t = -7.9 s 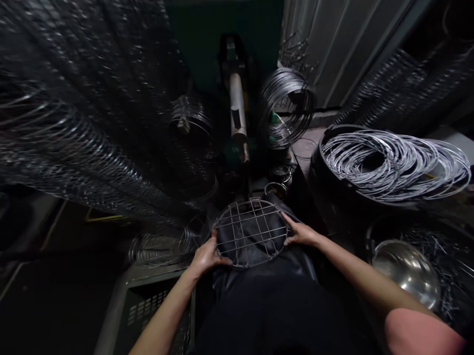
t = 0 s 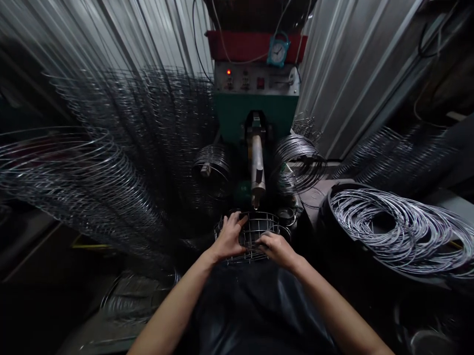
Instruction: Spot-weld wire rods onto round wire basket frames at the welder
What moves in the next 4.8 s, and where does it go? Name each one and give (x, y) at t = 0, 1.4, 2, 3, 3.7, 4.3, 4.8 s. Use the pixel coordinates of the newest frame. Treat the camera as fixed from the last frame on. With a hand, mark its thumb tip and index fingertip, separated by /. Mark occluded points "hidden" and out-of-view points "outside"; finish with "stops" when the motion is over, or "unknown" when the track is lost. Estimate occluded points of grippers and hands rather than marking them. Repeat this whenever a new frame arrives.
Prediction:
round wire basket frame: (248, 237) (248, 217) (243, 219) (260, 235) (258, 227) (255, 216) (244, 218)
left hand: (248, 248)/(247, 217) (249, 216)/(242, 193) (233, 236)/(222, 212) (248, 247)/(249, 218) (250, 236)/(249, 209) (248, 220)/(244, 197) (246, 218)/(237, 197)
right hand: (259, 247)/(255, 244) (284, 264)/(279, 263) (260, 248)/(252, 250) (262, 248)/(257, 242) (260, 233)/(256, 231) (272, 230)/(267, 225) (371, 288)/(364, 278)

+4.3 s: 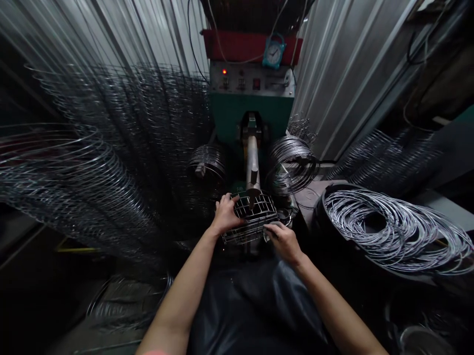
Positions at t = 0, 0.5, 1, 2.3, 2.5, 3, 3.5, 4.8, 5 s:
round wire basket frame: (250, 217) (242, 220) (238, 214) stops
steel bowl: (426, 342) (426, 342) outside (364, 329) (422, 342) outside outside outside outside
left hand: (243, 222)/(239, 198) (240, 219)/(232, 198) (314, 293)/(311, 266) (319, 303)/(312, 285) (351, 302)/(343, 290) (421, 335)/(398, 314) (432, 353)/(404, 308) (229, 270)/(229, 265) (225, 271)/(224, 267)
right hand: (267, 231)/(262, 226) (363, 287)/(356, 277) outside outside outside outside outside outside outside/(407, 351)

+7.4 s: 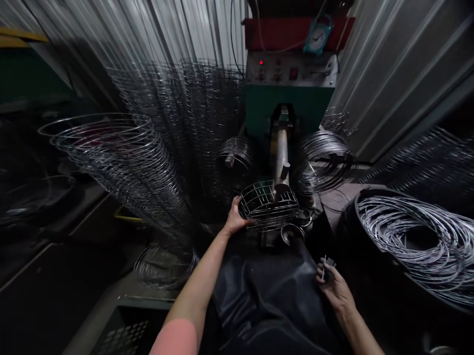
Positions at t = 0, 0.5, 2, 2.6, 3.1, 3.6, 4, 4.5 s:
round wire basket frame: (268, 205) (273, 235) (275, 225) (274, 211) (271, 206) (267, 207) (261, 218) (270, 234)
handful of short wire rods: (326, 268) (305, 268) (279, 227) (298, 235) (312, 254) (311, 286) (300, 258) (275, 237)
left hand: (254, 220)/(241, 196) (256, 252)/(255, 218) (265, 233)/(265, 204) (264, 218)/(260, 193) (263, 219)/(251, 189) (259, 224)/(244, 195) (254, 227)/(239, 204) (260, 244)/(259, 214)
right hand: (323, 264)/(322, 261) (301, 274)/(294, 260) (280, 230)/(273, 226) (292, 231)/(291, 228) (311, 246)/(310, 244) (306, 285)/(303, 279) (294, 262)/(288, 252) (270, 239)/(266, 236)

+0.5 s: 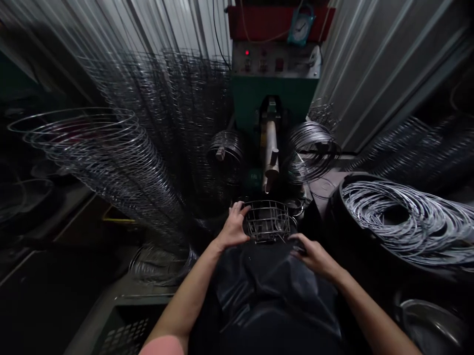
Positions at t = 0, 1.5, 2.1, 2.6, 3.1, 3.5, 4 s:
round wire basket frame: (267, 222) (268, 211) (267, 199) (265, 194) (261, 195) (255, 207) (264, 221)
handful of short wire rods: (296, 247) (272, 214) (289, 220) (303, 236) (302, 265) (291, 238) (268, 222)
left hand: (251, 238)/(249, 207) (259, 220)/(258, 194) (258, 207)/(253, 184) (257, 208)/(244, 180) (253, 214)/(237, 187) (248, 216)/(233, 195) (254, 231)/(252, 203)
right hand: (293, 253)/(287, 241) (273, 216)/(266, 214) (284, 216)/(283, 215) (301, 228)/(301, 227) (299, 264)/(296, 260) (286, 243)/(281, 235) (264, 225)/(260, 223)

